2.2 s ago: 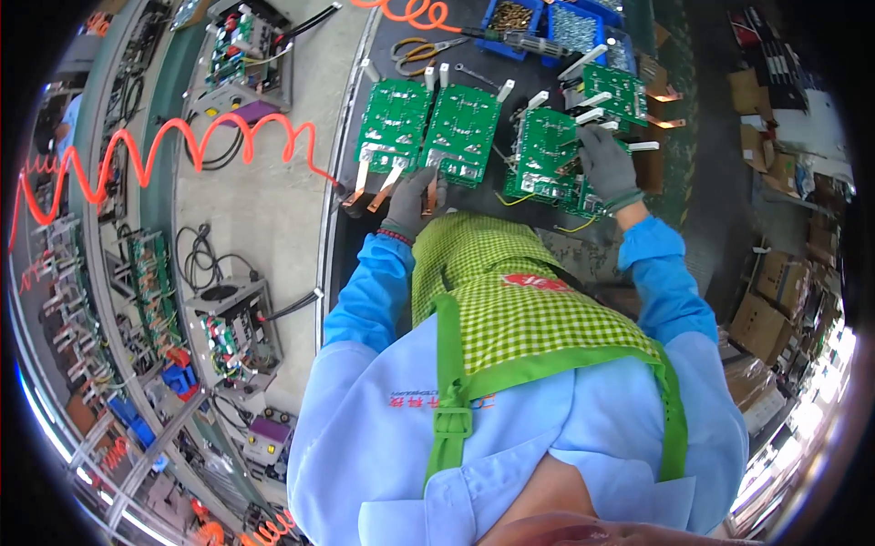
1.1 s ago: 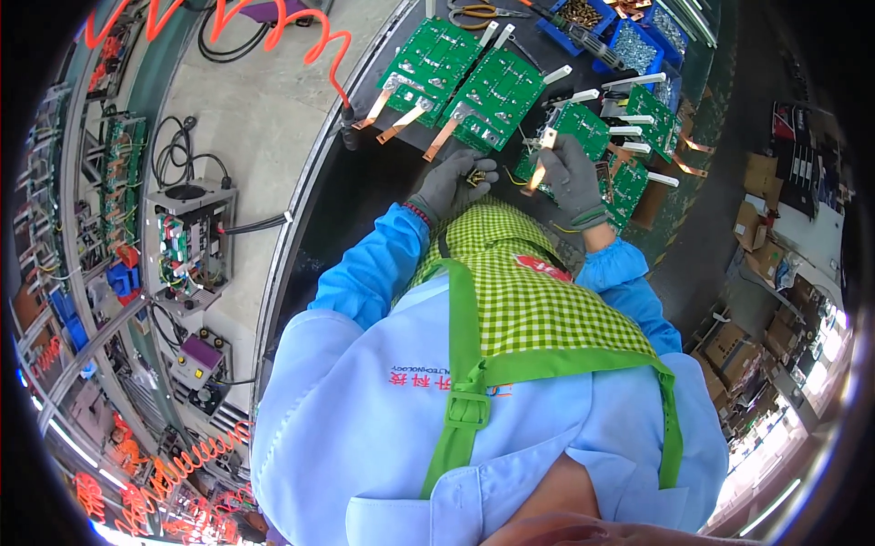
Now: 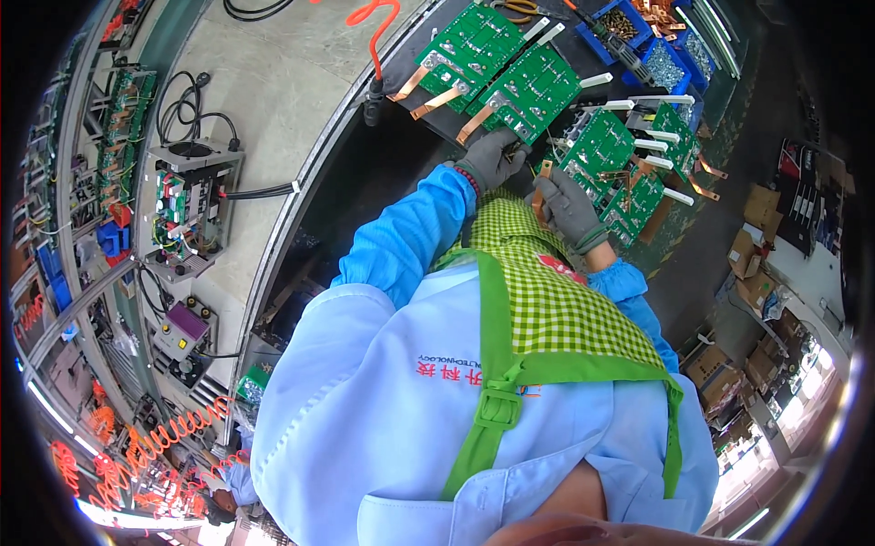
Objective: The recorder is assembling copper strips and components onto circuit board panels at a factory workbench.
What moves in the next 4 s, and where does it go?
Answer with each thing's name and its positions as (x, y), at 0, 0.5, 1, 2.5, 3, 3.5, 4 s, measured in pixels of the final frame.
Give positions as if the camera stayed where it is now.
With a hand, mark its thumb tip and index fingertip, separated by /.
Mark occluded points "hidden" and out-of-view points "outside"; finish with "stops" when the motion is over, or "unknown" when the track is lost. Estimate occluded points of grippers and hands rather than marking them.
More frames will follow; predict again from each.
copper strip: (541, 188) (543, 185) (532, 166) hidden hidden hidden hidden
left hand: (521, 147)/(525, 141) (518, 138)/(523, 137) (514, 134)/(525, 133) (489, 143)/(488, 150) (491, 147)/(492, 153) (505, 141)/(500, 152) (518, 138)/(517, 145)
right hand: (541, 181)/(535, 184) (543, 182)/(538, 187) (533, 159)/(529, 172) (665, 115)/(664, 105) (661, 82)/(659, 76) (668, 82)/(668, 76) (569, 111)/(566, 98)

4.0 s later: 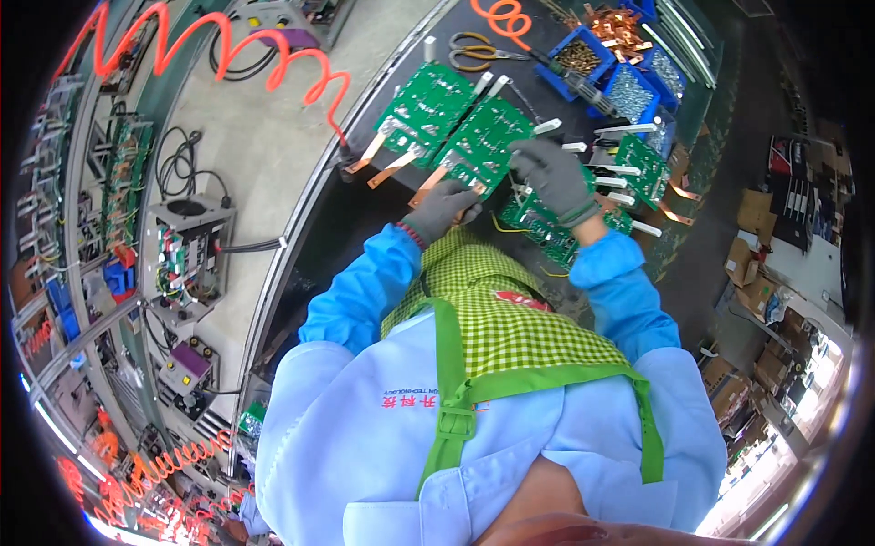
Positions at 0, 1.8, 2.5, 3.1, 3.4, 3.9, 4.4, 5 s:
copper strip: hidden hidden hidden hidden (602, 197) (602, 229) (528, 236) (521, 236)
left hand: (475, 192)/(476, 197) (483, 197)/(482, 199) (483, 195)/(485, 194) (446, 205)/(456, 203) (459, 234)/(465, 229) (502, 251)/(512, 248) (513, 216)/(520, 216) (516, 224)/(522, 226)
right hand: (517, 163)/(516, 148) (482, 186)/(483, 178) (483, 199)/(493, 189) (566, 222)/(577, 213) (607, 210)/(620, 208) (618, 234)/(615, 234) (540, 267)/(543, 258) (518, 271)/(522, 263)

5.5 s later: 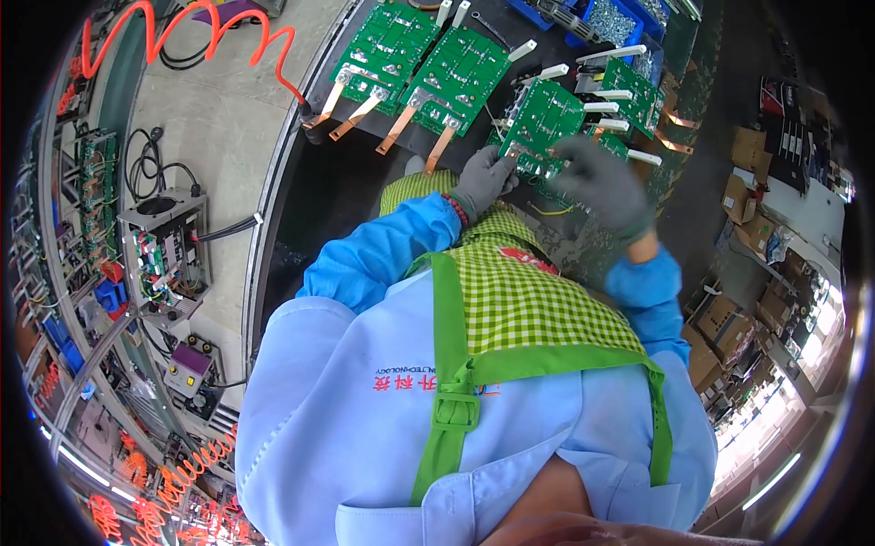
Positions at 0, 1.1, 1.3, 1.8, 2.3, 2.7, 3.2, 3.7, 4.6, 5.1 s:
copper strip: (511, 157) (494, 170) (492, 171) (497, 164) (506, 156) (500, 166) (508, 163) (502, 171) stops
left hand: (514, 161)/(515, 166) (496, 171)/(499, 173) (496, 171)/(498, 173) (501, 165)/(502, 168) (508, 161)/(506, 164) (512, 158)/(512, 160) (516, 156)/(515, 158) stops
right hand: (561, 181)/(561, 152) (638, 44)/(639, 44) (607, 42)/(605, 35) (618, 33)/(622, 27) (531, 159)/(535, 149) (528, 164)/(516, 150) (526, 147)/(527, 133) (516, 147)/(516, 138) (525, 154)/(527, 143) (519, 152)/(518, 143)

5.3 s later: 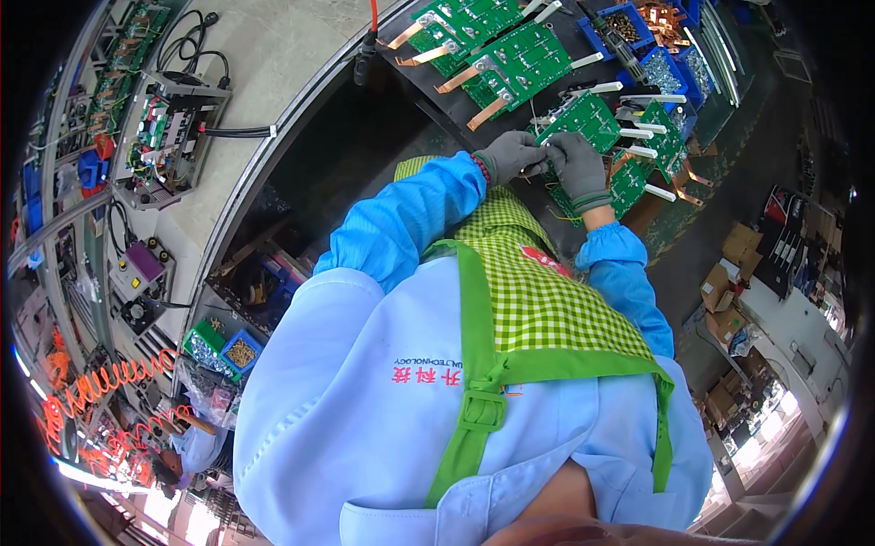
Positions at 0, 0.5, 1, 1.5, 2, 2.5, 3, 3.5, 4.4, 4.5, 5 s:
left hand: (545, 152)/(545, 158) (540, 154)/(537, 160) (534, 156)/(539, 155) (535, 155)/(539, 155) (539, 158)/(545, 159) (537, 156)/(542, 157) (537, 155)/(540, 155) (538, 154)/(541, 154) (540, 156)/(544, 155) (540, 156)/(544, 156) (527, 157)/(533, 155)
right hand: (550, 147)/(553, 141) (545, 141)/(552, 138) (540, 146)/(546, 141) (545, 146)/(550, 143) (544, 146)/(553, 143) (544, 147)/(551, 143) (548, 150)/(553, 141) (547, 147)/(554, 142) (547, 149)/(558, 143) (547, 148)/(558, 142) (576, 169)/(585, 162)

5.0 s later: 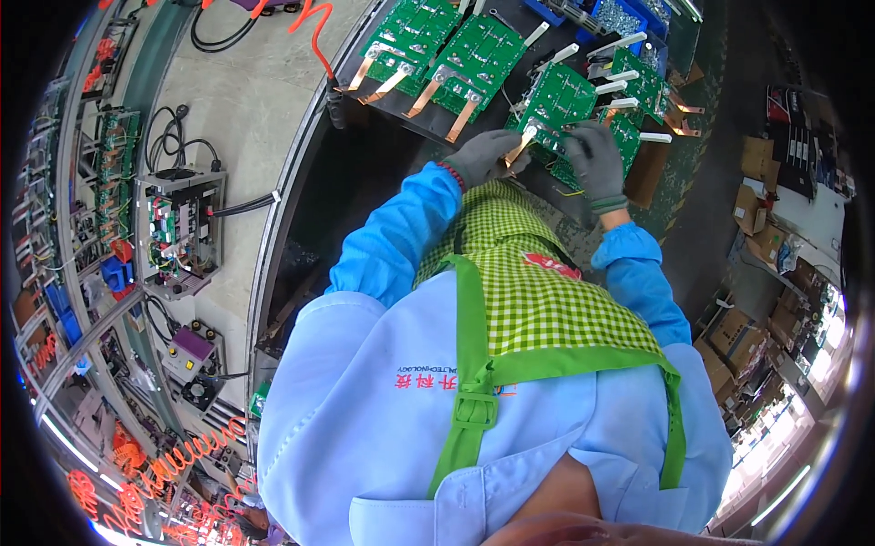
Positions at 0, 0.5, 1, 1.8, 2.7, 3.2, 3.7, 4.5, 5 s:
copper strip: hidden (599, 138) (596, 146) (590, 161) (559, 174) hidden hidden hidden hidden
left hand: (516, 148)/(522, 144) (513, 180)/(516, 188) (542, 162)/(547, 162) (539, 146)/(545, 152) (557, 152)/(557, 159) (549, 157)/(548, 169) stops
right hand: (565, 145)/(572, 135) (611, 130)/(608, 117) (588, 137)/(591, 129) (602, 178)/(600, 169) (557, 193)/(557, 179) (684, 72)/(679, 61) (632, 68)/(630, 61) (610, 39)/(607, 37) (640, 37)/(636, 29)

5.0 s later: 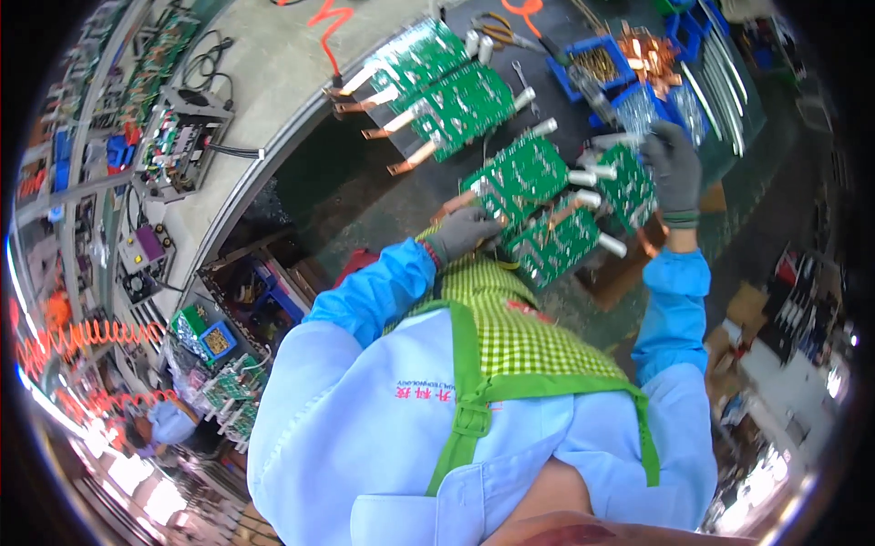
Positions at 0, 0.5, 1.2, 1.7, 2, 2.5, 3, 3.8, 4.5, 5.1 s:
left hand: (498, 227)/(493, 236) (505, 225)/(503, 230) (507, 224)/(503, 231) (507, 228)/(503, 234) (506, 228)/(506, 233) (508, 225)/(508, 230) (511, 225)/(510, 227) (473, 225)/(482, 231) (512, 252)/(512, 249) (516, 236)/(517, 245)
right hand: (644, 140)/(645, 131) (508, 214)/(514, 207) (509, 215)/(513, 210) (511, 220)/(514, 211) (509, 219)/(516, 212) (510, 220)/(516, 212) (509, 228)/(522, 221) (552, 198)/(559, 187) (556, 279)/(559, 271) (525, 292)/(528, 282)

